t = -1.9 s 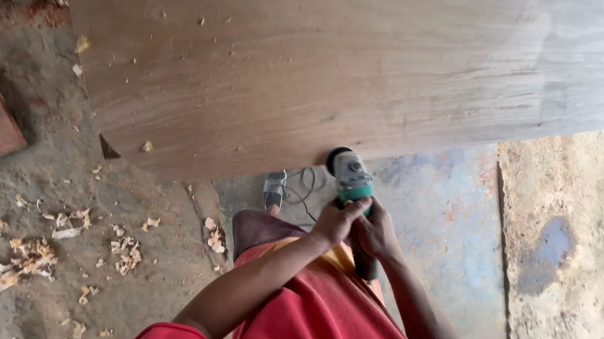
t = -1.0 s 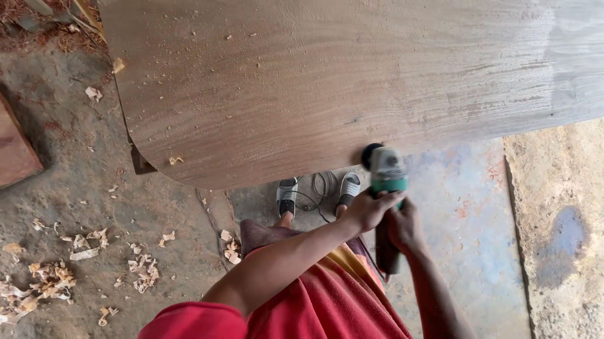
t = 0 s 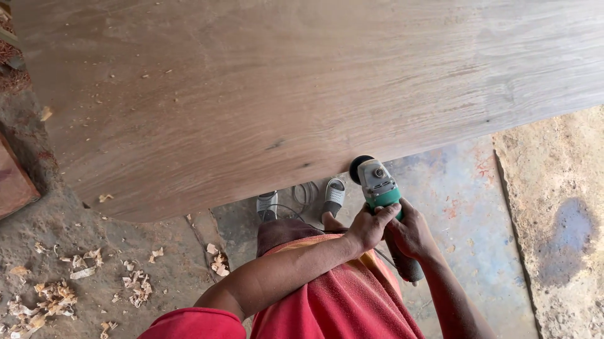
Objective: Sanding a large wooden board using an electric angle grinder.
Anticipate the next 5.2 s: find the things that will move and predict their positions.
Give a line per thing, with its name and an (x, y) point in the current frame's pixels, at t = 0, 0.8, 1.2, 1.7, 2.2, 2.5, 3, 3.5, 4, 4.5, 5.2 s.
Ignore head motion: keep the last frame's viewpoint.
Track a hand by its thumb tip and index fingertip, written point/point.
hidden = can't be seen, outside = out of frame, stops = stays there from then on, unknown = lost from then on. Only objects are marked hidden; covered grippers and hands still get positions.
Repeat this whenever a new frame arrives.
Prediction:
green and grey corded angle grinder: (384, 199) (481, 164) (487, 158) (396, 188) (291, 211) (235, 223) (231, 219) (244, 211) (288, 214) (320, 199) (202, 223)
left hand: (396, 207)/(392, 202) (503, 170)/(480, 173) (507, 166)/(479, 174) (409, 196)/(396, 196) (295, 220)/(299, 216) (236, 229)/(250, 224) (231, 226)/(247, 222) (244, 220)/(256, 215) (293, 221)/(299, 215) (327, 211)/(333, 213) (208, 227)/(221, 220)
right hand: (382, 211)/(385, 206) (481, 173)/(473, 177) (488, 165)/(476, 170) (394, 199)/(392, 198) (288, 223)/(294, 217) (232, 237)/(242, 227) (230, 236)/(238, 221) (244, 226)/(250, 215) (283, 227)/(293, 216) (320, 212)/(325, 209) (199, 240)/(211, 221)

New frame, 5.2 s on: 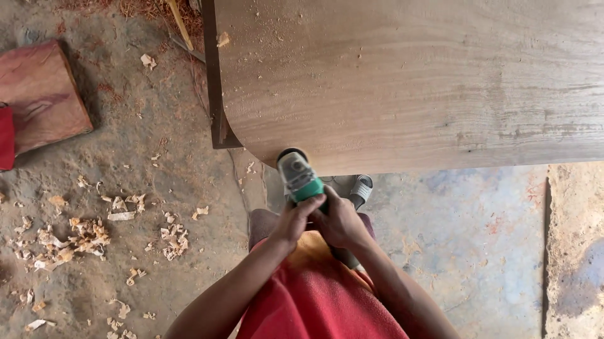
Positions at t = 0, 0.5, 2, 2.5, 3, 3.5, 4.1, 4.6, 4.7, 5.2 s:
green and grey corded angle grinder: (308, 191) (354, 186) (279, 196) (270, 191) (362, 184) (360, 178) (266, 177) (339, 182) (347, 185) (405, 189)
left hand: (318, 197)/(320, 192) (366, 195)/(359, 199) (287, 203)/(296, 206) (278, 196)/(284, 192) (371, 193)/(369, 200) (369, 189)/(368, 194) (272, 184)/(280, 184) (346, 191)/(346, 197) (356, 193)/(355, 197) (419, 199)/(413, 206)
right hand: (307, 209)/(315, 191) (353, 198)/(354, 191) (274, 213)/(285, 197) (265, 206)/(277, 192) (358, 198)/(363, 190) (355, 192)/(358, 186) (260, 196)/(271, 183) (333, 197)/(341, 189) (343, 199)/(349, 191) (401, 203)/(405, 197)

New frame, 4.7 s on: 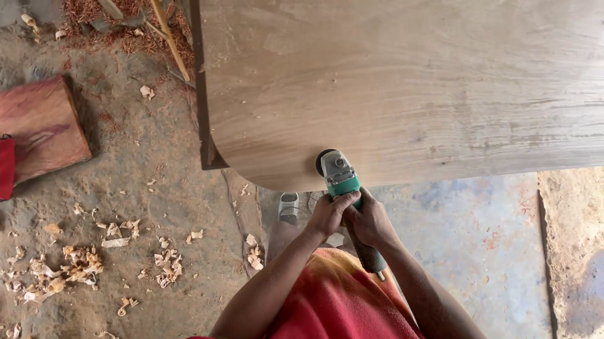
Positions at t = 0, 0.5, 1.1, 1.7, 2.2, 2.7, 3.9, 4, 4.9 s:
green and grey corded angle grinder: (344, 187) (403, 188) (498, 185) (382, 173) (285, 176) (375, 182) (462, 185) (436, 188) (436, 191)
left hand: (353, 195)/(354, 200) (416, 196)/(412, 205) (514, 197)/(488, 209) (396, 181)/(389, 192) (293, 182)/(300, 184) (386, 189)/(386, 194) (481, 194)/(471, 199) (450, 195)/(444, 196) (454, 203)/(443, 210)
right hand: (341, 201)/(347, 194) (400, 202)/(404, 196) (488, 195)/(481, 198) (382, 186)/(381, 182) (288, 193)/(294, 180) (374, 194)/(378, 188) (460, 199)/(458, 193) (438, 201)/(436, 190) (434, 206)/(432, 198)

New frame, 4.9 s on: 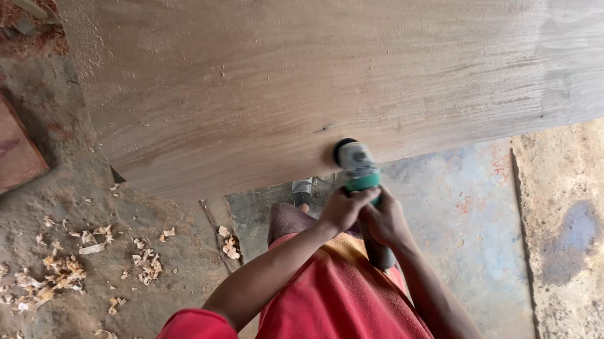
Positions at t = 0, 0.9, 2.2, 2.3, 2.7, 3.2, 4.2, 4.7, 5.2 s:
green and grey corded angle grinder: (363, 183) (343, 174) (451, 160) (432, 164) (392, 176) (461, 166) (411, 193) (378, 202) (465, 181)
left hand: (376, 195)/(374, 201) (354, 179)/(355, 182) (469, 168)/(457, 180) (448, 172)/(439, 184) (404, 179)/(403, 181) (477, 174)/(459, 186) (423, 205)/(416, 209) (387, 210)/(387, 208) (485, 188)/(474, 193)
right hand: (361, 198)/(364, 189) (347, 188)/(351, 177) (447, 175)/(444, 171) (429, 179)/(427, 174) (395, 189)/(395, 178) (458, 178)/(452, 176) (406, 205)/(403, 202) (376, 216)/(378, 205) (463, 194)/(461, 191)

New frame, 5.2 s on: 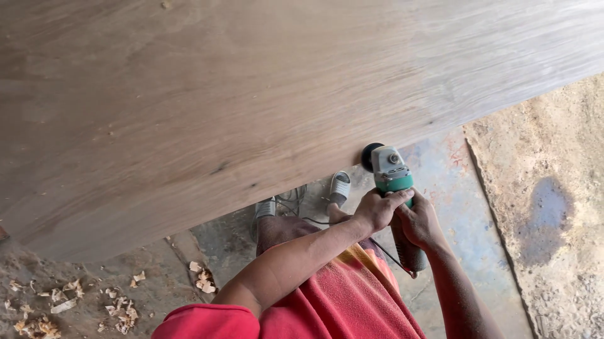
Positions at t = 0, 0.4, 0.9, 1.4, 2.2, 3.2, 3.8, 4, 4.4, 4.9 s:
green and grey corded angle grinder: (395, 185) (444, 157) (360, 196) (205, 231) (374, 170) (394, 153) (412, 152) (391, 150) (441, 130) (395, 146)
left hand: (409, 193)/(405, 197) (458, 167)/(443, 182) (371, 212)/(369, 218) (214, 236)/(230, 230) (386, 177)/(387, 186) (406, 155)/(406, 157) (429, 160)/(424, 171) (408, 153)/(405, 157) (456, 136)/(443, 153) (408, 154)/(404, 163)
right hand: (396, 199)/(397, 194) (442, 167)/(437, 171) (362, 212)/(364, 209) (205, 254)/(211, 230) (375, 185)/(375, 180) (393, 168)/(394, 160) (415, 164)/(412, 162) (391, 164)/(394, 157) (435, 146)/(431, 150) (396, 158)/(392, 158)

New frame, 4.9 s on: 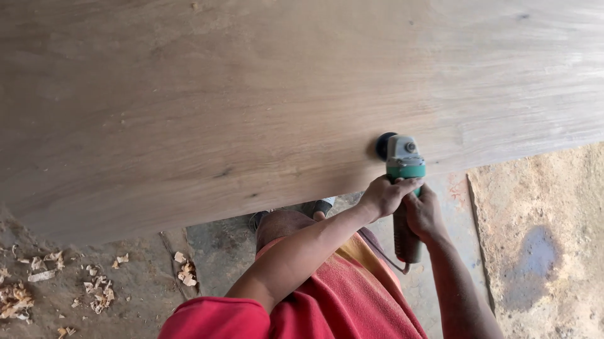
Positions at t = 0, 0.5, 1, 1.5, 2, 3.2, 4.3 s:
green and grey corded angle grinder: (406, 172) (291, 191) (366, 188) (356, 195) (262, 196) (288, 183) (459, 148)
left hand: (419, 182)/(413, 190) (302, 199)/(310, 202) (376, 196)/(376, 201) (364, 205)/(362, 214) (269, 202)/(280, 205) (294, 190)/(303, 195) (473, 156)/(459, 169)
right hand: (406, 184)/(401, 182) (292, 204)/(300, 194) (365, 202)/(367, 198) (356, 206)/(355, 202) (255, 213)/(267, 202) (280, 200)/(291, 191) (451, 162)/(446, 160)

